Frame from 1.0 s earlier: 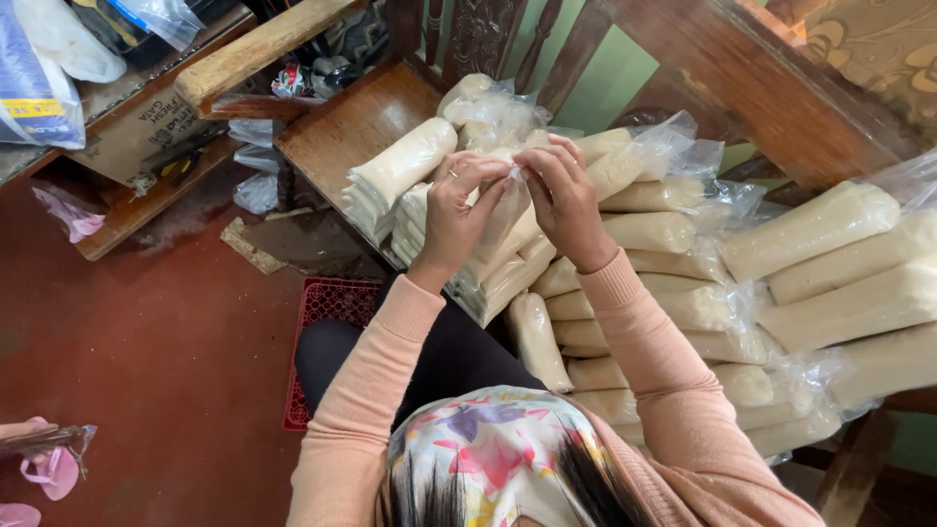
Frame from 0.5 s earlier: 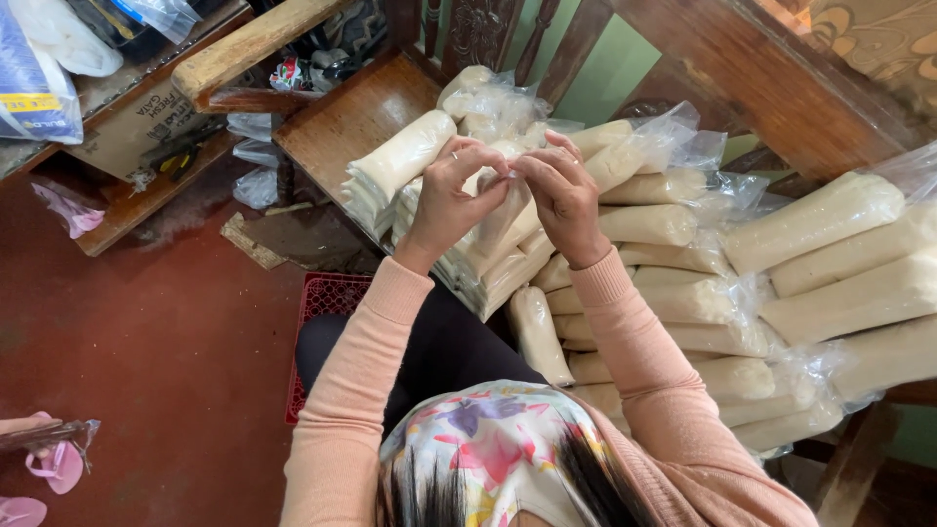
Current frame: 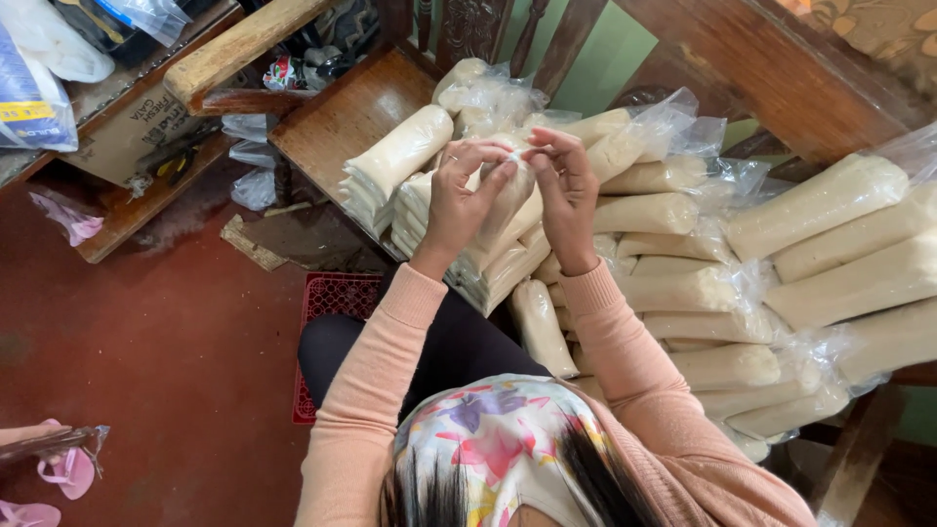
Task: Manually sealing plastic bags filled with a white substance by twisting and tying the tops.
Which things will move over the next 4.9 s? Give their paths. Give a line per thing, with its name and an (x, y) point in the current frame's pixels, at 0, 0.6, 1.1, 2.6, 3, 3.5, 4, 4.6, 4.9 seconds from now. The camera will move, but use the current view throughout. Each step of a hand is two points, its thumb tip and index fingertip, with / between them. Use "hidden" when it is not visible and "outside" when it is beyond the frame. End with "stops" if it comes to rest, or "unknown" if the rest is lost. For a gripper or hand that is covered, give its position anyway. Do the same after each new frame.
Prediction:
plastic bag filled with white substance: (508, 198) (505, 198) (503, 236) (522, 289) (568, 283) (556, 309) (548, 323) (510, 320) (482, 302)
left hand: (513, 164)/(511, 160) (504, 162)/(504, 163) (514, 199)/(511, 200) (538, 263)/(516, 226) (585, 261)/(560, 240) (553, 280)/(521, 255) (542, 335)/(514, 288) (446, 299)/(467, 290) (506, 324)/(479, 295)
right hand: (535, 156)/(535, 134) (467, 224)/(501, 177) (472, 267)/(518, 211) (515, 297)/(519, 272) (552, 299)/(556, 263) (583, 349)/(576, 307) (580, 323)/(558, 307) (553, 309)/(546, 295) (541, 308)/(525, 295)

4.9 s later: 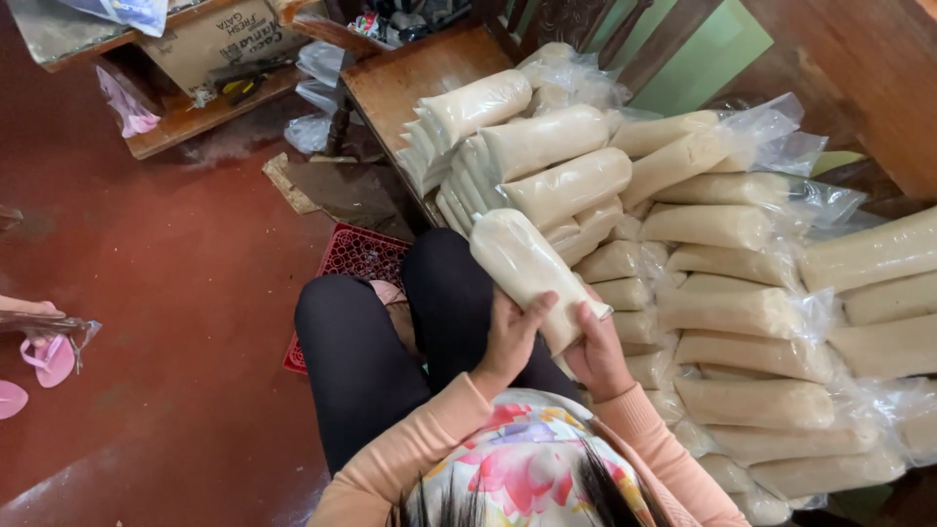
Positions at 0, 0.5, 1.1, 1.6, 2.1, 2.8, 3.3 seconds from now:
plastic bag filled with white substance: (530, 274) (567, 297) (544, 321) (551, 333) (520, 332) (494, 17) (483, 57)
left hand: (554, 296)/(529, 265) (572, 307)/(570, 294) (522, 334)/(505, 306) (529, 346)/(505, 319) (482, 314)/(476, 314) (442, 30)/(429, 3) (441, 61)/(441, 49)
right hand: (589, 295)/(572, 281) (588, 250)/(583, 245) (602, 291)/(592, 294) (591, 321)/(599, 300) (573, 301)/(569, 300) outside (516, 17)/(515, 27)

